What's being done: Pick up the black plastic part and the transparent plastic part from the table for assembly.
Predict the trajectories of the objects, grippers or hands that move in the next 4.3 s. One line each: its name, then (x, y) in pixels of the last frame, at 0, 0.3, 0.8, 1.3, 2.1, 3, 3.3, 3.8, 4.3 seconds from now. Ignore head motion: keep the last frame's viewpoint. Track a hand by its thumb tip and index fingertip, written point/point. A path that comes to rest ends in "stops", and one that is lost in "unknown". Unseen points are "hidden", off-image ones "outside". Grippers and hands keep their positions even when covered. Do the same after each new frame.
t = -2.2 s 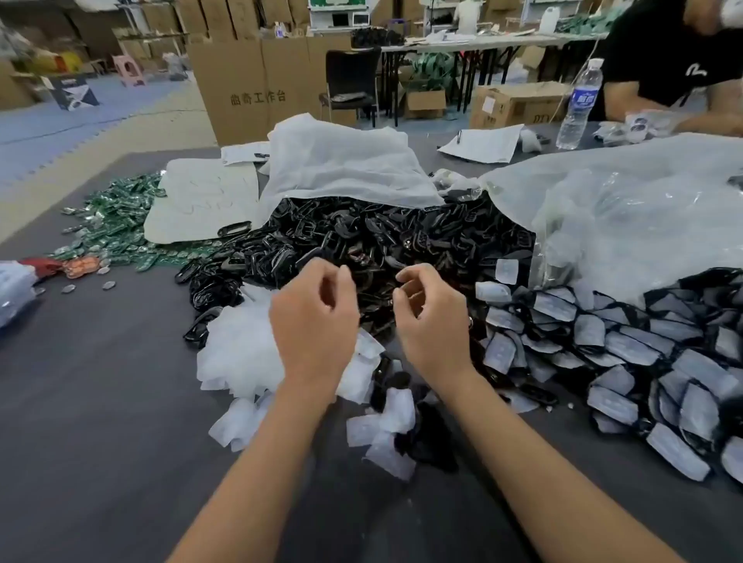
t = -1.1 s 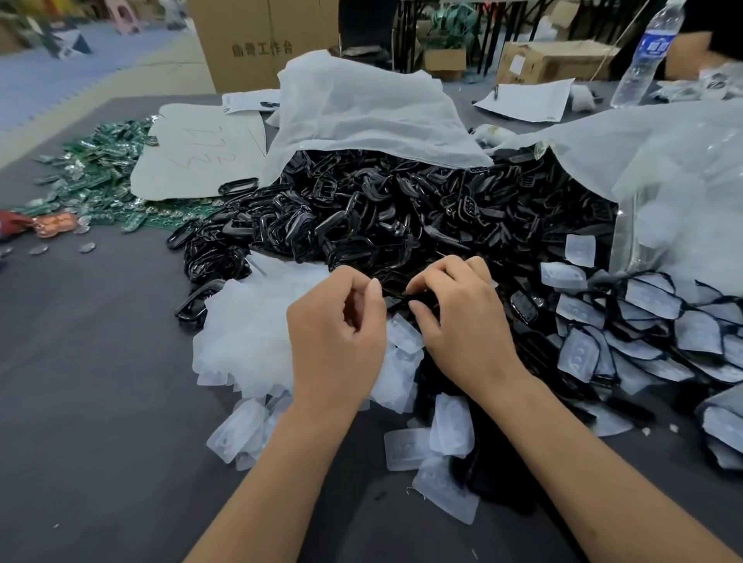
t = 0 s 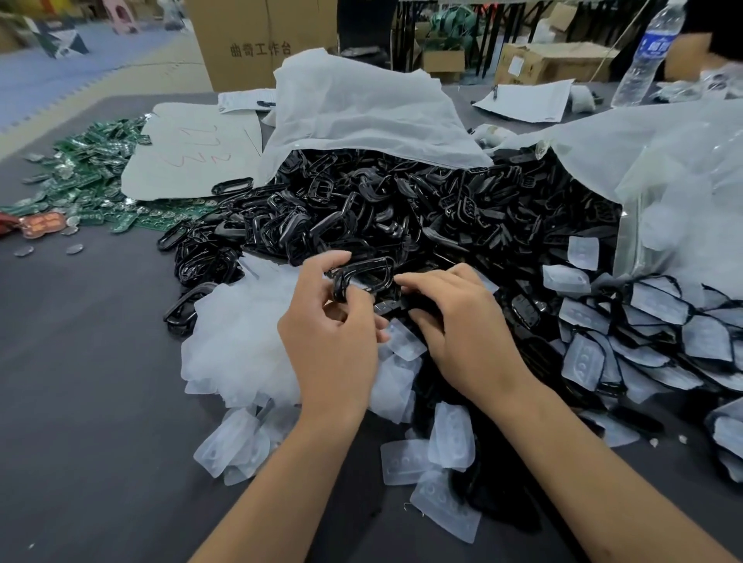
black plastic key fob shell: (362, 276) (358, 276) (382, 288) (387, 293) (398, 294) (408, 288) (403, 288) (397, 285) (349, 266)
small black plastic button insert: hidden (420, 280) (404, 284) (399, 289) hidden hidden hidden hidden hidden
left hand: (350, 290)/(356, 262) (349, 283)/(354, 271) (356, 283)/(374, 273) (364, 285)/(387, 273) (390, 296)/(398, 277) (396, 287)/(403, 286) (392, 284)/(399, 283) (393, 279)/(398, 276) (342, 262)/(340, 264)
right hand: (418, 312)/(399, 275) (438, 279)/(422, 268) (421, 288)/(417, 280) (412, 285)/(412, 289) (415, 285)/(423, 292) (419, 287)/(421, 283) (414, 289)/(422, 293) (413, 285)/(421, 276) (390, 346)/(397, 337)

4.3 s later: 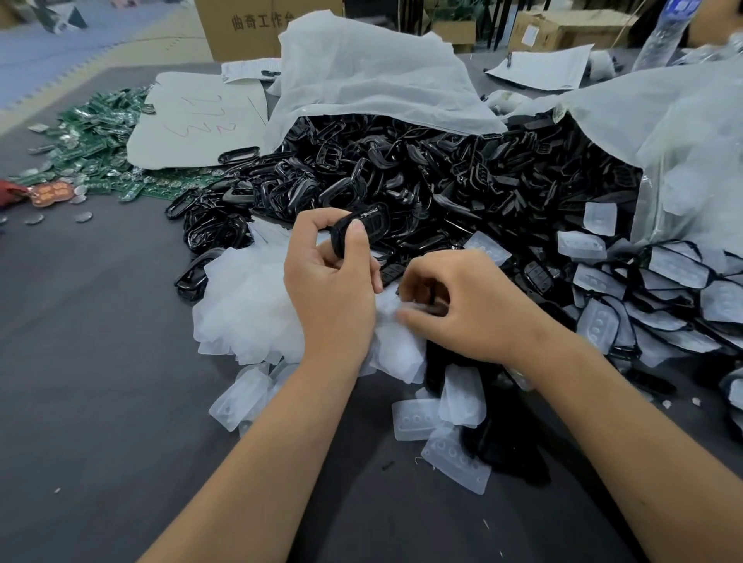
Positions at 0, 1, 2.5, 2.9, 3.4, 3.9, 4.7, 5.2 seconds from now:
black plastic key fob shell: (360, 228) (393, 241) (404, 254) (405, 254) (417, 254) (416, 254) (412, 255) (411, 257)
translucent silicone button pad: hidden (438, 235) (418, 253) (416, 254) (424, 254) (420, 255) stops
left hand: (353, 225)/(351, 226) (387, 234)/(392, 226) (384, 248)/(418, 239) (384, 247)/(418, 238) (381, 248)/(419, 240) (396, 251)/(406, 246) (397, 248)/(401, 252) (392, 253)/(402, 253)
right hand: (400, 311)/(408, 301) (448, 230)/(459, 230) (426, 242)/(438, 250) (420, 247)/(432, 249) (420, 248)/(460, 227) (432, 247)/(434, 239) (459, 233)/(424, 239) (429, 246)/(425, 243)

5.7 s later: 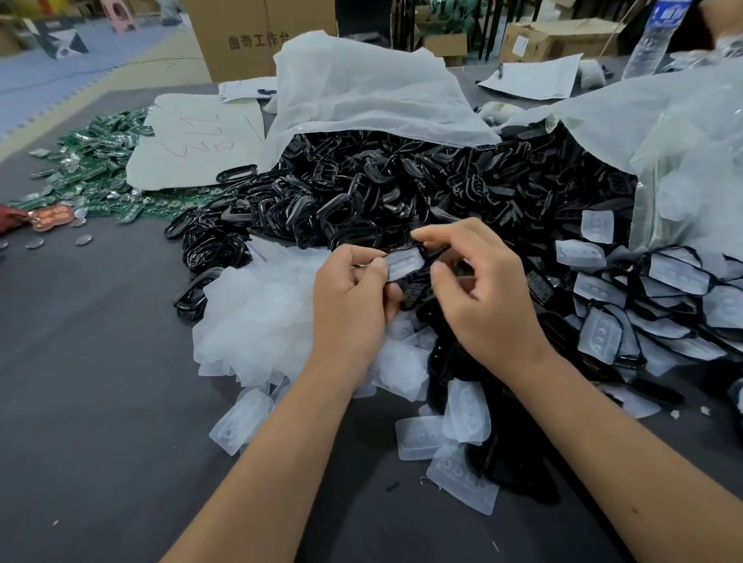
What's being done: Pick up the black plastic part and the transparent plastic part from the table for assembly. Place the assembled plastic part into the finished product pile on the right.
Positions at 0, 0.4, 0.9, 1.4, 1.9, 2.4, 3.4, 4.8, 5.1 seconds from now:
black plastic key fob shell: (409, 261) (403, 248) (400, 257) (404, 259) (412, 253) (413, 275) (422, 277) hidden hidden
translucent silicone button pad: (403, 263) hidden hidden hidden hidden hidden (423, 279) hidden hidden
left hand: (378, 263)/(387, 265) (363, 234)/(392, 258) (382, 255)/(398, 262) (384, 258)/(394, 245) (397, 257)/(400, 248) (393, 258)/(402, 264) (419, 268)/(413, 269) (377, 245)/(373, 271) (394, 262)/(411, 212)
right hand: (436, 265)/(416, 240) (421, 263)/(413, 263) (430, 268)/(414, 257) (426, 275)/(420, 261) (433, 270)/(422, 233) (452, 265)/(411, 254) (435, 259)/(444, 261) (444, 266)/(425, 252) (432, 242)/(423, 234)

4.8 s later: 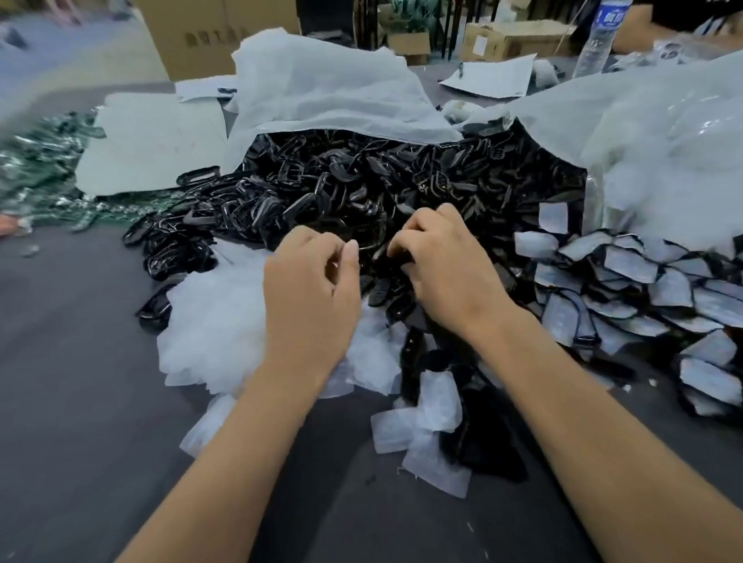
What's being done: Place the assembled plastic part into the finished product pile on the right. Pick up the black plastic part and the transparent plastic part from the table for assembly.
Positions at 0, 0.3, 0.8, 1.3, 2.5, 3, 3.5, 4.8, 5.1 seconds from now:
black plastic key fob shell: hidden hidden (333, 237) (341, 235) (356, 259) (364, 260) (373, 253) (381, 248) (379, 250)
small black plastic button insert: hidden hidden (400, 307) (382, 236) (386, 240) (375, 254) hidden hidden hidden
left hand: (343, 243)/(341, 270) (362, 260)/(375, 210) (319, 224)/(332, 239) (345, 251)/(352, 240) (344, 254)/(357, 242) (341, 246)/(366, 244) (342, 243)/(373, 241) (374, 258)/(377, 257) (371, 250)/(372, 258)
right hand: (412, 262)/(393, 249) (398, 239)/(389, 231) (391, 325)/(397, 305) (389, 250)/(391, 237) (391, 236)/(399, 232) (377, 250)/(391, 249) (378, 252)/(385, 245) (388, 251)/(392, 235) (385, 255)/(397, 245)

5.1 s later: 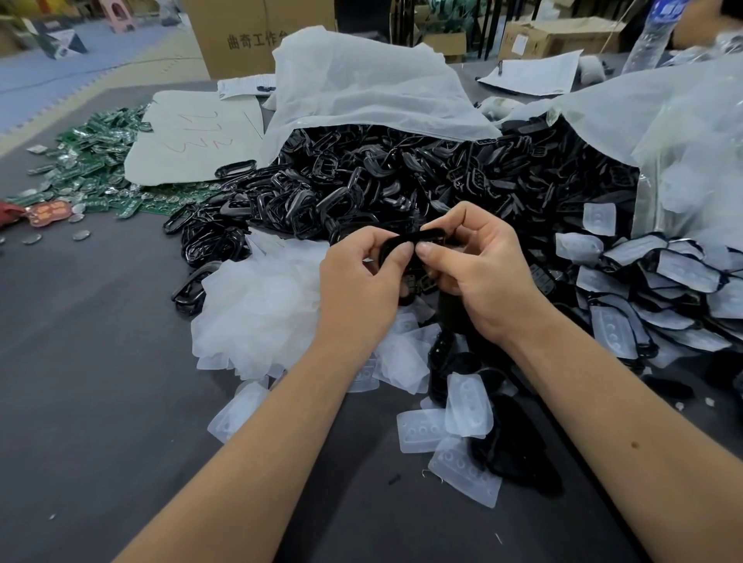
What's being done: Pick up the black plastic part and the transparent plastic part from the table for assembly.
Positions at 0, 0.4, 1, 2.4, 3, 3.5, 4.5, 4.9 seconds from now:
black plastic key fob shell: (412, 245) (412, 244) (395, 238) (380, 238) (389, 248) (398, 248) stops
left hand: (403, 246)/(405, 254) (407, 244)/(404, 233) (391, 238)/(390, 228) (383, 237)/(377, 235) (382, 240)/(395, 231) (381, 245)/(407, 231) (400, 244)/(405, 236) (392, 245)/(398, 236)
right hand: (418, 251)/(432, 241) (418, 251)/(433, 241) (414, 232)/(432, 238) (422, 234)/(423, 234) (417, 233)/(429, 235) (419, 231)/(432, 240) (419, 230)/(433, 239) (416, 236)/(428, 243)

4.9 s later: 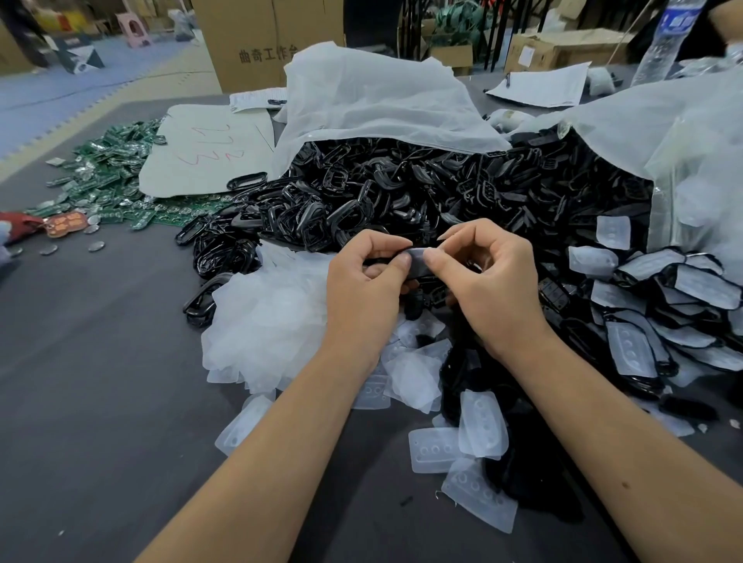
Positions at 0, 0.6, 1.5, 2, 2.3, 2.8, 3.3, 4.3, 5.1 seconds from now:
black plastic key fob shell: (409, 262) (414, 262) (421, 261) (421, 264) (422, 262) (424, 263) (419, 261) stops
left hand: (403, 258)/(409, 249) (403, 260)/(409, 251) (414, 260)/(415, 262) (410, 259)/(414, 266) (408, 256)/(414, 264) (416, 252)/(421, 258) (410, 255)/(424, 263) (398, 251)/(415, 270) (402, 254)/(415, 273)
right hand: (427, 250)/(440, 256) (432, 251)/(451, 254) (435, 256)/(433, 254) (435, 244)/(436, 259) (454, 219)/(436, 262) (442, 242)/(437, 248) (440, 243)/(439, 248) (452, 241)/(426, 246) (438, 247)/(432, 248)

